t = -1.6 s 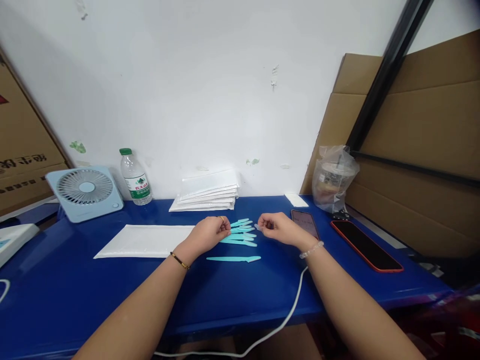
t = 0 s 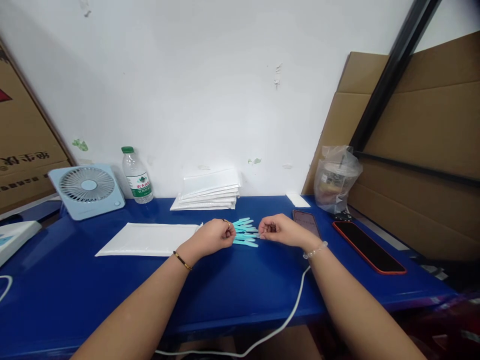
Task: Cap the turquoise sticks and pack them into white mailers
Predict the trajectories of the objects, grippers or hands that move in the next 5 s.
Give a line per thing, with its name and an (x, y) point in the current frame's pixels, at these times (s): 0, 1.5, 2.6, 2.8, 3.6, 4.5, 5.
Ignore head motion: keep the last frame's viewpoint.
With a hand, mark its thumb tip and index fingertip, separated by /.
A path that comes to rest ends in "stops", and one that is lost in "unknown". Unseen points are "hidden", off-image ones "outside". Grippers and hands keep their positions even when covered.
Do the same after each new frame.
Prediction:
white padded mailer: (149, 239) (149, 239) (149, 239) (149, 239) (149, 239) (220, 258) (210, 261)
bunch of turquoise sticks: (245, 233) (243, 208) (274, 305) (285, 342) (319, 286) (293, 247) (284, 249)
left hand: (232, 238)/(234, 241) (256, 220)/(251, 222) unknown
right hand: (261, 237)/(261, 237) (239, 225)/(237, 205) unknown

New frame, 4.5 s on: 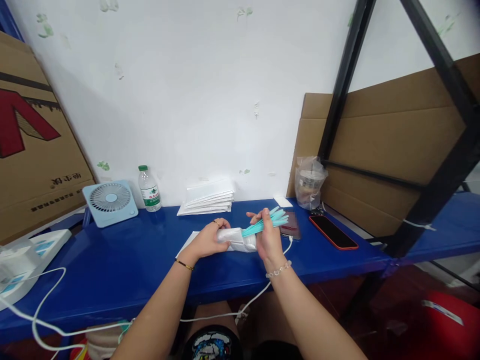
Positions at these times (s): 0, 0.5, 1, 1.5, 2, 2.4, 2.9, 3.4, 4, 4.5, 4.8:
white padded mailer: (221, 241) (214, 245) (232, 228) (236, 234) (243, 233) (243, 260) (252, 201) (254, 206) (262, 203) stops
white padded mailer: (209, 189) (209, 189) (209, 189) (209, 189) (209, 189) (209, 189) (209, 189) (209, 189) (199, 188) (194, 226) (225, 209)
bunch of turquoise sticks: (265, 223) (262, 228) (251, 178) hidden hidden hidden hidden hidden hidden hidden hidden
left hand: (228, 244)/(230, 231) (229, 261)/(237, 228) (238, 222)/(244, 206) (234, 220)/(251, 212) (230, 234)/(228, 234) (229, 291)/(234, 287) (226, 259)/(220, 239) (223, 259)/(223, 248) (199, 230)/(210, 229) (196, 218)/(200, 214) (241, 213)/(229, 202)
right hand: (265, 210)/(259, 219) (260, 213)/(257, 223) (236, 187)/(231, 193) (243, 207)/(234, 201) (247, 243)/(245, 237) (249, 304)/(250, 292) (267, 197)/(268, 201) (264, 198)/(267, 198) (218, 182)/(218, 180) (258, 230)/(250, 226) (249, 227)/(244, 227)

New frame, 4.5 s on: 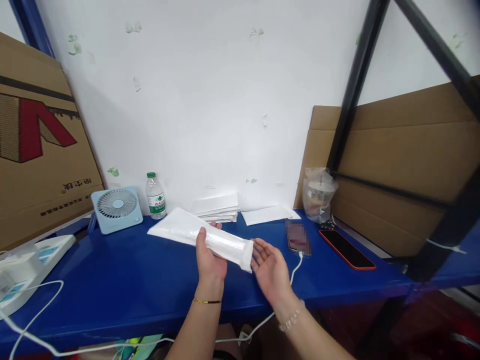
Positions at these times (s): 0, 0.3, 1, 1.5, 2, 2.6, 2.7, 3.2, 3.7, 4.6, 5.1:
white padded mailer: (201, 237) (235, 220) (192, 195) (194, 244) (182, 247) stops
bunch of turquoise sticks: hidden hidden (256, 237) (249, 248) (253, 239) stops
left hand: (204, 228)/(208, 224) (252, 225)/(239, 213) (215, 200)/(196, 191) (210, 254)/(209, 232) (239, 239)/(239, 234) (238, 237)/(238, 239) (242, 239)/(240, 237) (248, 241)/(244, 241) (247, 239)/(244, 242) (245, 238)/(244, 241) (250, 245)/(248, 242)
right hand: (268, 244)/(259, 240) (258, 240)/(252, 240) (260, 223)/(265, 234) (251, 233)/(256, 242) (255, 242)/(256, 242) (261, 238)/(261, 236) (261, 237)/(261, 235) (260, 239)/(259, 237) (261, 240)/(261, 238) (261, 229)/(263, 232) (264, 248)/(264, 245)

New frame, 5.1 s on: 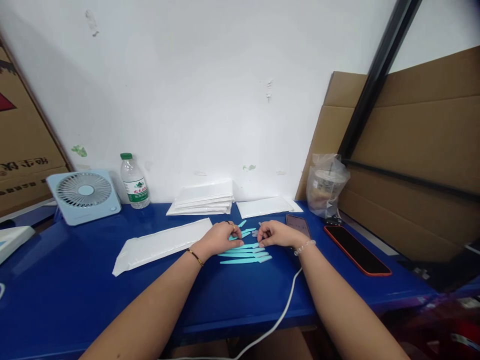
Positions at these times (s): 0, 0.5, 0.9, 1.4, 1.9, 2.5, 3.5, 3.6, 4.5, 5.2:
left hand: (243, 244)/(241, 240) (240, 242)/(237, 238) (238, 244)/(233, 243) (238, 248)/(234, 246) (241, 246)/(238, 247) (232, 231)/(230, 232) (233, 225)/(231, 224) (233, 224)/(231, 224) (240, 239)/(235, 240) (229, 227)/(229, 229)
right hand: (260, 248)/(260, 244) (262, 244)/(262, 239) (263, 242)/(265, 241) (264, 246)/(266, 243) (262, 246)/(263, 245) (267, 221)/(266, 219) (258, 219)/(258, 220) (260, 217)/(260, 219) (258, 224)/(257, 226) (261, 220)/(262, 223)

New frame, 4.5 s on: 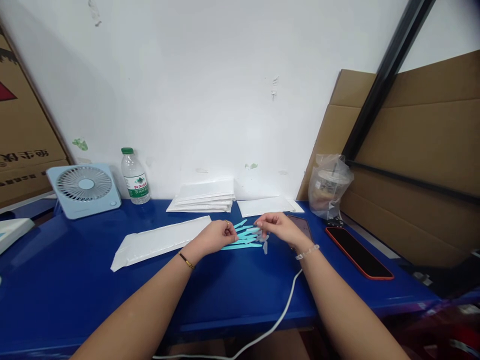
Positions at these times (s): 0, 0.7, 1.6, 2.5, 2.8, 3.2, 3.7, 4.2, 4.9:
left hand: (240, 238)/(236, 239) (229, 225)/(229, 228) (240, 227)/(240, 228) (239, 249)/(238, 247) (240, 248)/(237, 248) (242, 249)/(238, 248) (236, 241)/(235, 241) (233, 243)/(234, 243) (236, 237)/(235, 234)
right hand: (259, 223)/(258, 226) (262, 219)/(262, 222) (257, 228)/(253, 227) (275, 247)/(270, 242) (270, 246)/(269, 244) (269, 250)/(268, 248) (269, 241)/(266, 240) (263, 244)/(263, 242) (263, 238)/(260, 236)

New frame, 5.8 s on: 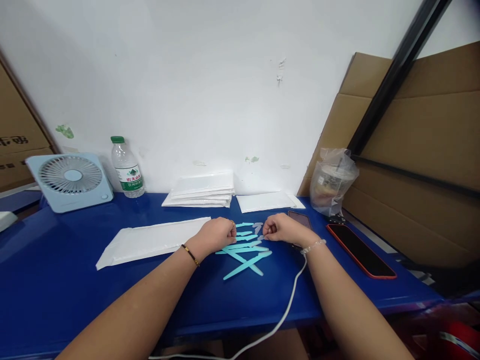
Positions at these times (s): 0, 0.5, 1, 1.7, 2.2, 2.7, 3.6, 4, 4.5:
bunch of turquoise sticks: (244, 249) (244, 249) (244, 249) (244, 249) (244, 249) (244, 249) (244, 249) (250, 255) (246, 268)
left hand: (233, 241)/(233, 240) (230, 240)/(232, 241) (231, 242)/(233, 242) (232, 233)/(231, 235) (234, 236)/(235, 238) (231, 227)/(231, 226) (233, 227)/(232, 227) (243, 274)/(245, 238) (244, 259)/(243, 250)
right hand: (267, 238)/(264, 236) (267, 240)/(263, 236) (264, 239)/(261, 237) (261, 231)/(259, 232) (255, 235)/(255, 236) (262, 225)/(260, 225) (252, 230)/(252, 228) (260, 273)/(245, 238) (255, 262)/(248, 248)

